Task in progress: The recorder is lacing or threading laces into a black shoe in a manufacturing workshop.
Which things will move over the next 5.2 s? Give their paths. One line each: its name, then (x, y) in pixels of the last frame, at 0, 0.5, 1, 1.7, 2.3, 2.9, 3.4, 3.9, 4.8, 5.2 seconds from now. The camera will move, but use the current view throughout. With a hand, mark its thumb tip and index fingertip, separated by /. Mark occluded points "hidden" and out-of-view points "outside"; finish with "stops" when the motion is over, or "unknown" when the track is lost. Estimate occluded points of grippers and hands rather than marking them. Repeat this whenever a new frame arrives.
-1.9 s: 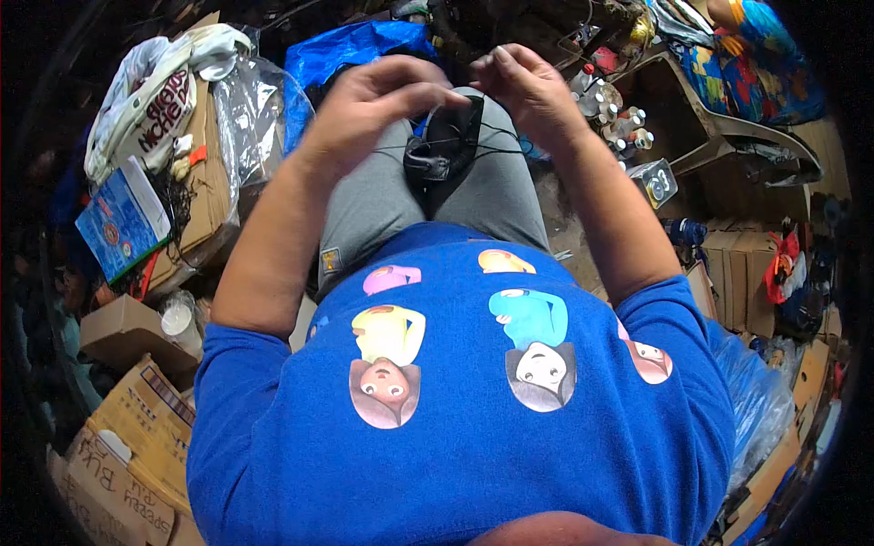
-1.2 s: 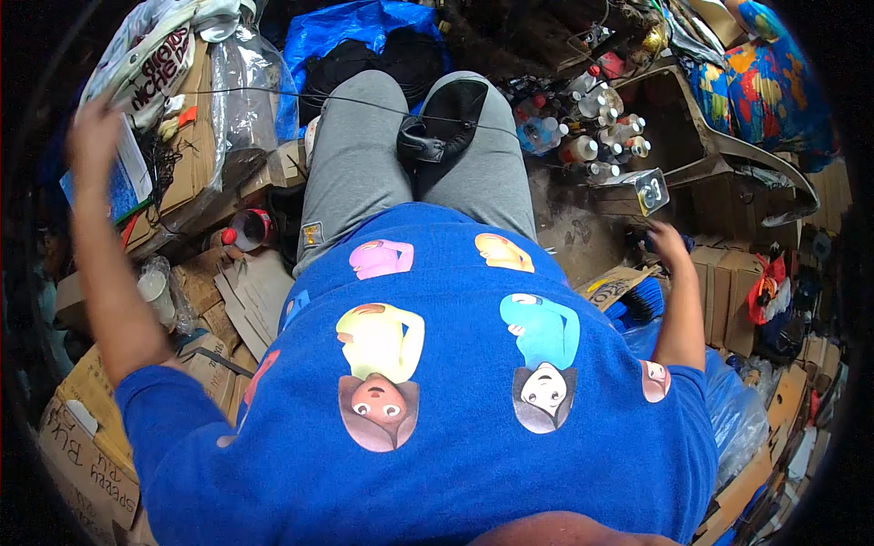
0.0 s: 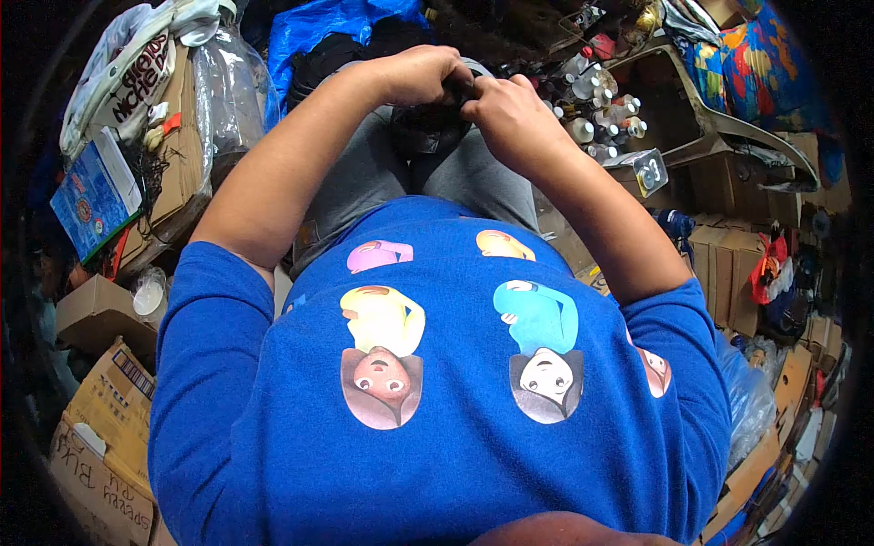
black lacing thread with needles: (464, 94) (418, 104) (444, 105) (485, 121) (481, 111) (474, 108) (473, 110) (478, 114) (405, 102) (437, 114)
left hand: (443, 111)/(466, 99) (304, 100)/(292, 114) (298, 38)/(309, 57) (478, 104)/(476, 74) (461, 100)/(480, 88) (465, 97)/(484, 89) (457, 104)/(482, 91) (447, 101)/(453, 73) (288, 90)/(288, 87) (389, 116)/(408, 107)
right hand: (487, 117)/(467, 114) (489, 122)/(498, 115) (574, 102)/(566, 135) (497, 129)/(506, 126) (506, 118)/(494, 105) (499, 112)/(477, 106) (493, 116)/(479, 107) (492, 118)/(479, 108) (492, 130)/(478, 112) (482, 141)/(466, 117)

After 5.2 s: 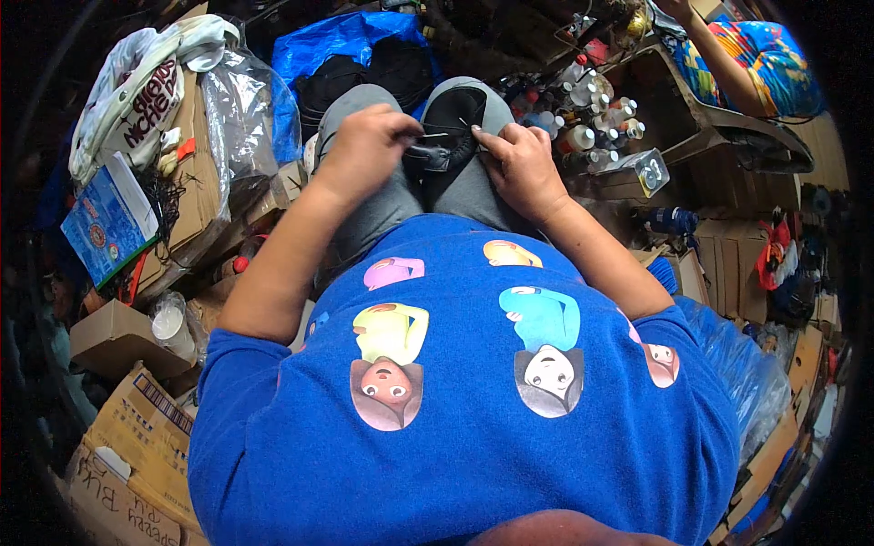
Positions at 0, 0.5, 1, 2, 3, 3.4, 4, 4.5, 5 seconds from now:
black leather shoe: (447, 132) (453, 133) (452, 133) (456, 132) (465, 131) (457, 129) (444, 139) stops
black lacing thread with needles: (448, 132) (468, 127) (467, 127) (472, 125) (499, 122) (475, 121) (508, 115) (442, 126) (493, 132)
left hand: (403, 137)/(421, 127) (434, 132)/(447, 122) (435, 133)/(447, 123) (449, 138)/(455, 122) (458, 127)/(464, 121) (440, 130)/(450, 122) (479, 99)/(482, 106) (69, 208)/(64, 204) (470, 122)/(473, 91)
right hand: (492, 157)/(475, 134) (509, 133)/(485, 125) (503, 129)/(484, 123) (492, 136)/(480, 119) (542, 93)/(543, 93) (496, 125)/(492, 125) (524, 37)/(502, 40) (689, 212)/(690, 204) (515, 128)/(505, 115)

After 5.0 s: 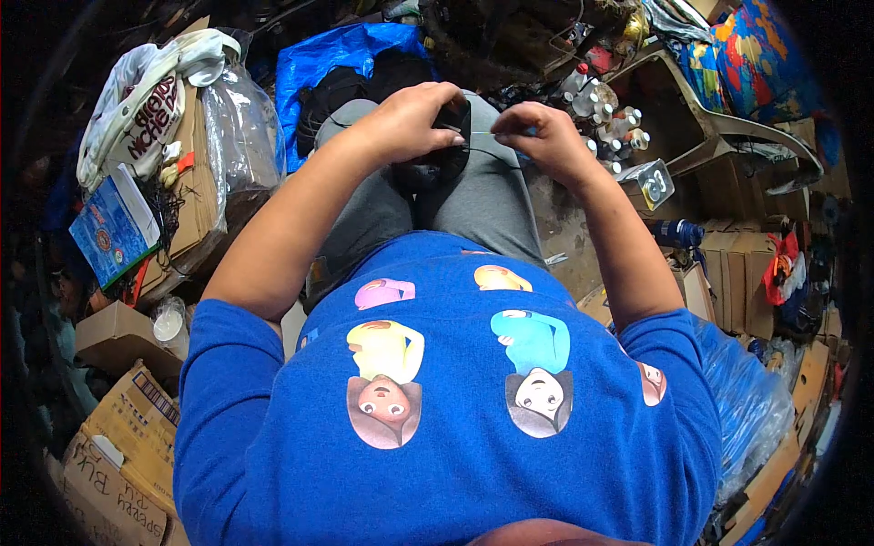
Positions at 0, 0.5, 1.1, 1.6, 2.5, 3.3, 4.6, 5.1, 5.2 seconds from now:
black leather shoe: (437, 153) (438, 150) (437, 155) (437, 147) (437, 147) (455, 142) (443, 148) stops
black lacing thread with needles: (483, 145) (479, 147) (468, 148) (425, 148) (441, 134) (485, 146) (487, 155) (485, 146) (482, 144)
left hand: (458, 135)/(462, 104) (462, 143)/(462, 130) (449, 150)/(470, 141) (364, 174)/(364, 158) (260, 88)/(273, 109) (451, 180)/(449, 159) (458, 137)/(479, 126) (462, 134)/(484, 125) (464, 134)/(484, 125)
right hand: (505, 141)/(495, 127) (490, 145)/(480, 136) (490, 159)/(477, 154) (488, 167)/(489, 156) (585, 159)/(569, 159) (476, 125)/(490, 121) (509, 151)/(497, 142) (510, 143)/(495, 133) (502, 145)/(484, 135)

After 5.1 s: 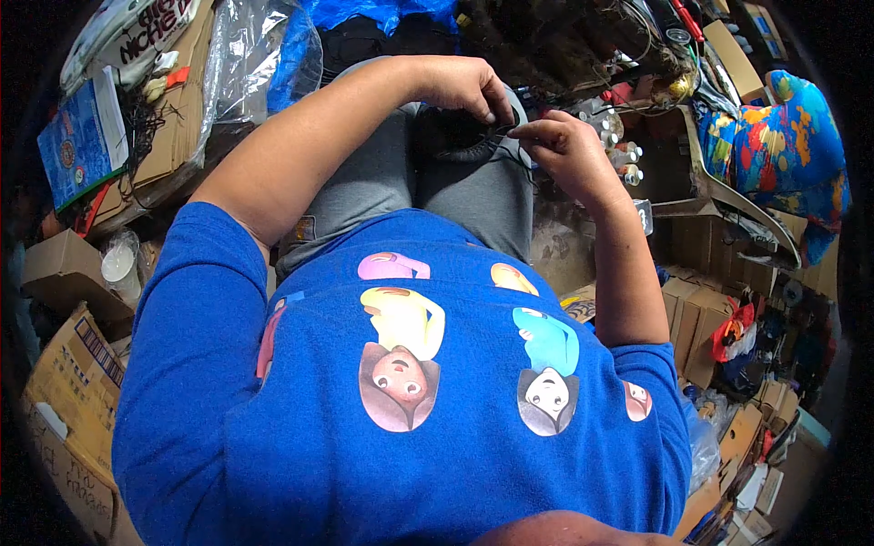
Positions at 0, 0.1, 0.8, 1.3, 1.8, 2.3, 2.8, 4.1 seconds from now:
black lacing thread with needles: (505, 145) (503, 141) (493, 136) (477, 130) (470, 125) (479, 133) (480, 134) (490, 133)
left hand: (486, 126)/(508, 123) (488, 126)/(508, 123) (481, 127)/(504, 120) (425, 126)/(456, 107) (432, 126)/(439, 118) (441, 123)/(463, 115) (446, 129)/(464, 126) (451, 123)/(455, 116)
right hand: (531, 150)/(519, 135) (522, 149)/(507, 133) (506, 147)/(499, 135) (501, 176)/(489, 142) (502, 171)/(493, 140) (515, 145)/(497, 133) (519, 147)/(498, 134) (504, 144)/(502, 132)

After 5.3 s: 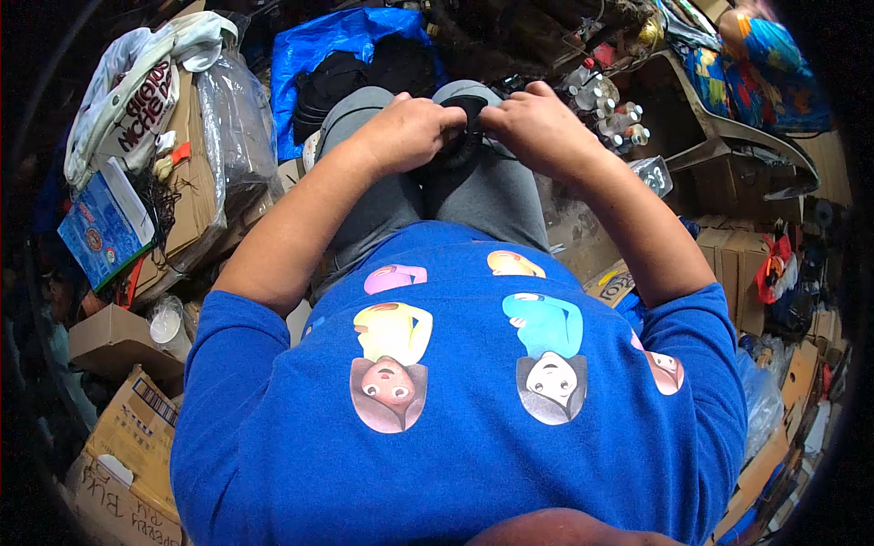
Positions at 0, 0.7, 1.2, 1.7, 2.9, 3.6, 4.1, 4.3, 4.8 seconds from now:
black lacing thread with needles: (474, 128) (512, 151) (428, 131) (491, 128) (465, 136) (460, 134) (454, 127) (504, 148) (492, 137)
left hand: (444, 134)/(452, 129) (486, 120)/(492, 135) (59, 181)/(54, 174) (467, 126)/(471, 103) (424, 144)/(432, 113) (347, 106)/(344, 138) (281, 67)/(305, 82) (422, 146)/(417, 120) (448, 155)/(450, 136)
right hand: (503, 130)/(500, 128) (546, 55)/(517, 74) (686, 227)/(686, 220) (507, 129)/(501, 115) (503, 145)/(497, 136) (578, 108)/(574, 131) (578, 175)/(570, 159) (553, 129)/(545, 93) (475, 113)/(491, 105)

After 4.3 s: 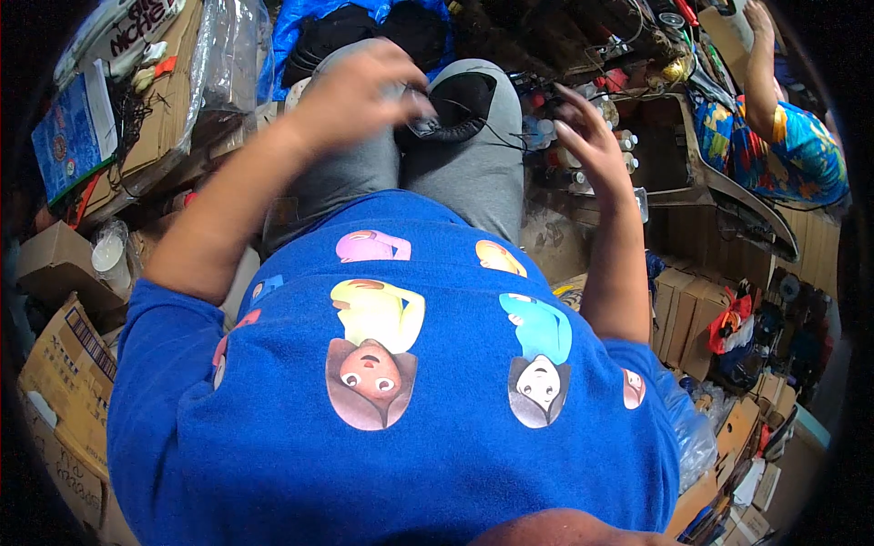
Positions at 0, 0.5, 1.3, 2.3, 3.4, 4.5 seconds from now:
black lacing thread with needles: (497, 135) (489, 121) (488, 119) (484, 119) (457, 107) (466, 109)
left hand: (415, 110)/(418, 82) (438, 127)/(446, 108) (468, 98)/(485, 93) (466, 107)/(489, 102) (412, 107)/(434, 97) (423, 103)/(446, 96)
right hand: (553, 130)/(555, 94) (479, 92)/(497, 90) (509, 132)/(501, 116) (507, 131)/(493, 116) (489, 148)/(480, 117) (509, 129)/(483, 110)

